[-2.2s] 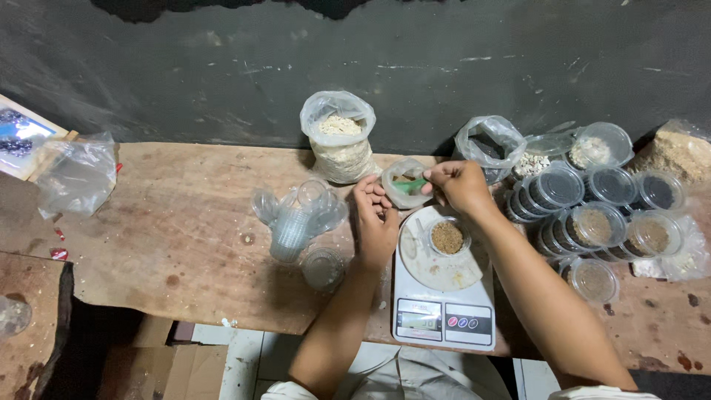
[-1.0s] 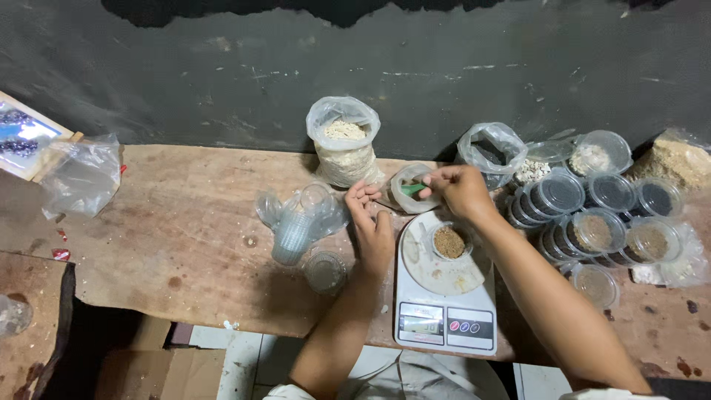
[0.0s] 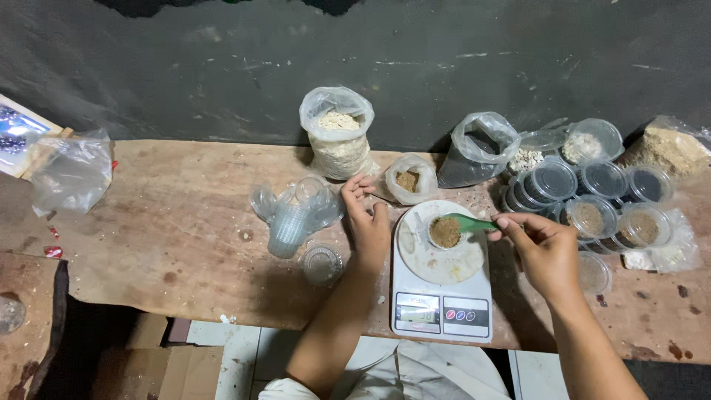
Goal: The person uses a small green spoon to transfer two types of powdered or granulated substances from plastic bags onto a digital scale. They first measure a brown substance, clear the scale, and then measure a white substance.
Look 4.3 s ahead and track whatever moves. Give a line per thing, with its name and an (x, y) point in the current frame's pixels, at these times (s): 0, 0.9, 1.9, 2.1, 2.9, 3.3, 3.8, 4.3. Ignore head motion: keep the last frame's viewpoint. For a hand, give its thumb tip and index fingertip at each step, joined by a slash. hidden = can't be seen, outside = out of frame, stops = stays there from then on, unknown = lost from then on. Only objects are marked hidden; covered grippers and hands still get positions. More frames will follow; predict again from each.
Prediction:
small green spoon: (467, 224) (476, 221) (453, 184) (456, 232) (471, 226) (478, 226) (480, 229) (459, 236)
right hand: (500, 222)/(496, 217) (510, 218)/(504, 215) (476, 190)/(472, 187) (484, 228)/(480, 226) (496, 229)/(497, 222) (507, 234)/(508, 225) (509, 237)/(510, 230) (488, 234)/(480, 232)

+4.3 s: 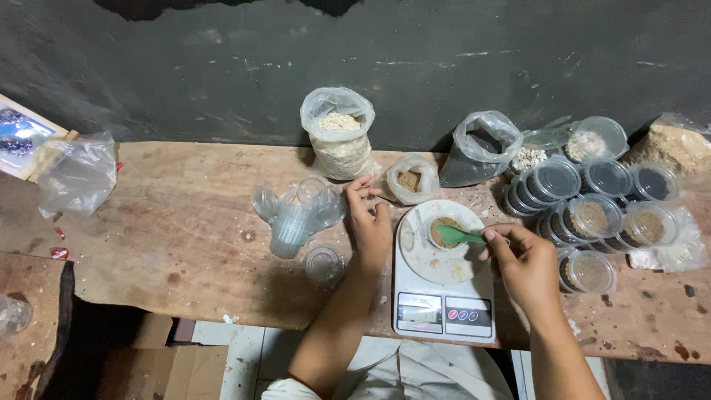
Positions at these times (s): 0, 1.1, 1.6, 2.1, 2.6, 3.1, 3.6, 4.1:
small green spoon: (462, 236) (469, 188) (461, 183) (465, 230) (462, 235) (507, 213) (501, 215) (496, 219)
right hand: (490, 233)/(483, 231) (506, 187)/(489, 187) (487, 183)/(481, 180) (482, 242)/(483, 237) (478, 247)/(478, 240) (537, 231)/(536, 224) (533, 233)/(533, 227) (527, 230)/(523, 227)

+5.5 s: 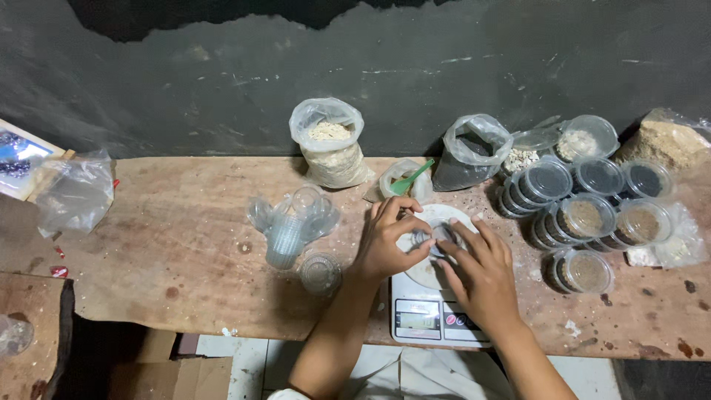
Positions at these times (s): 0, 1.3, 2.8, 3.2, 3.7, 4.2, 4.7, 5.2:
clear plastic cup with lid: (442, 238) (444, 235) (535, 259) (598, 268) (604, 268) stops
left hand: (432, 240)/(428, 233) (431, 232)/(432, 226) (412, 222)/(415, 213) (410, 218)/(415, 212) (410, 258)/(411, 241) (271, 261)/(253, 250) (303, 240)/(273, 227) (303, 243)/(279, 221)
right hand: (442, 262)/(438, 247) (447, 258)/(445, 251) (524, 273)/(538, 261) (593, 280)/(610, 278) (525, 280)/(535, 272) (338, 261)/(333, 250) (297, 223)/(301, 223) (307, 215)/(308, 216)

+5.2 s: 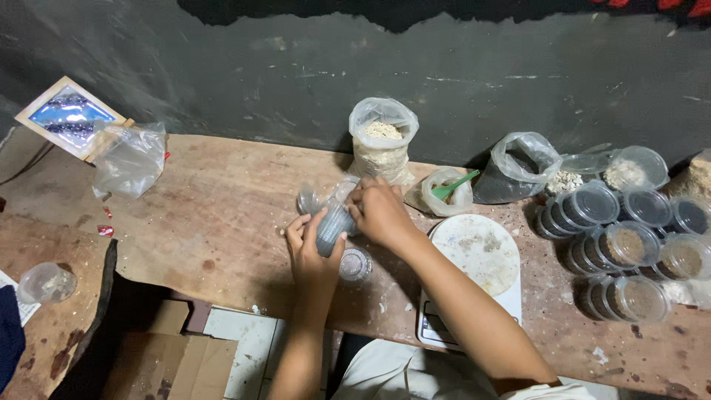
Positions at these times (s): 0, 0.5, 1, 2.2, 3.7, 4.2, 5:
small green spoon: (455, 184) (455, 184) (455, 184) (450, 191) (429, 193) (447, 194) (499, 207)
clear plastic cup with lid: (349, 196) (443, 259) (473, 251) (466, 241) (458, 244) (461, 253) (468, 243)
left hand: (343, 236)/(324, 210) (337, 240)/(324, 220) (461, 259)/(442, 226) (462, 254)/(446, 244) (441, 234)/(436, 230) (439, 243)/(432, 240) (454, 230)/(438, 242)
right hand: (351, 209)/(351, 210) (455, 255)/(446, 254) (502, 281)/(489, 278) (458, 186)/(464, 177) (435, 193)/(437, 193) (456, 188)/(457, 192) (522, 207)/(519, 207)

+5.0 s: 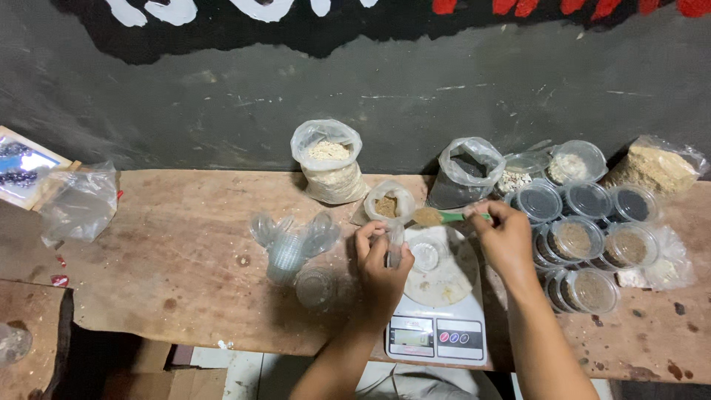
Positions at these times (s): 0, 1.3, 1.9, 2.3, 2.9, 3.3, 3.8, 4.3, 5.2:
small green spoon: (448, 217) (405, 202) (398, 204) (396, 212) (406, 205) (441, 224) (442, 254) (419, 208) (421, 190)
small plastic bag of brown powder: (387, 206) (387, 206) (387, 206) (387, 206) (387, 206) (387, 206) (387, 206) (387, 206) (407, 191)
left hand: (404, 246)/(390, 260) (373, 248)/(367, 223) (371, 241)/(359, 216) (370, 241)/(366, 214) (372, 245)/(370, 218) (371, 246)/(371, 221) (369, 242)/(371, 220) (377, 241)/(356, 219) (397, 206)/(395, 203)
right hand: (469, 215)/(466, 215) (418, 212)/(422, 210) (411, 197)/(417, 200) (409, 208)/(410, 212) (430, 205)/(430, 210) (475, 230)/(469, 231) (462, 263)/(473, 267) (434, 210)/(441, 211) (431, 203)/(437, 205)

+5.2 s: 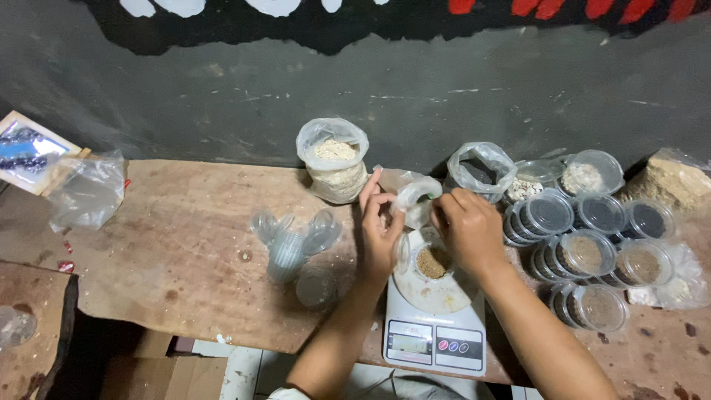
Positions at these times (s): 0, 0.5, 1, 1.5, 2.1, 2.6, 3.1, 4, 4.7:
small green spoon: (425, 198) (418, 206) (417, 207) (427, 208) (456, 247) (444, 264) (461, 259) (413, 205) (420, 207)
left hand: (400, 213)/(398, 209) (402, 209)/(401, 200) (401, 202)/(396, 193) (392, 200)/(387, 193) (392, 203)/(386, 193) (389, 208)/(388, 196) (388, 209)/(388, 197) (393, 205)/(391, 195) (394, 203)/(394, 196)
right hand: (436, 210)/(442, 212) (429, 206)/(428, 208) (429, 207)/(428, 209) (448, 207)/(445, 211) (485, 252)/(479, 253) (467, 277)/(468, 274) (485, 266)/(487, 267) (428, 209)/(429, 211) (436, 207)/(434, 206)

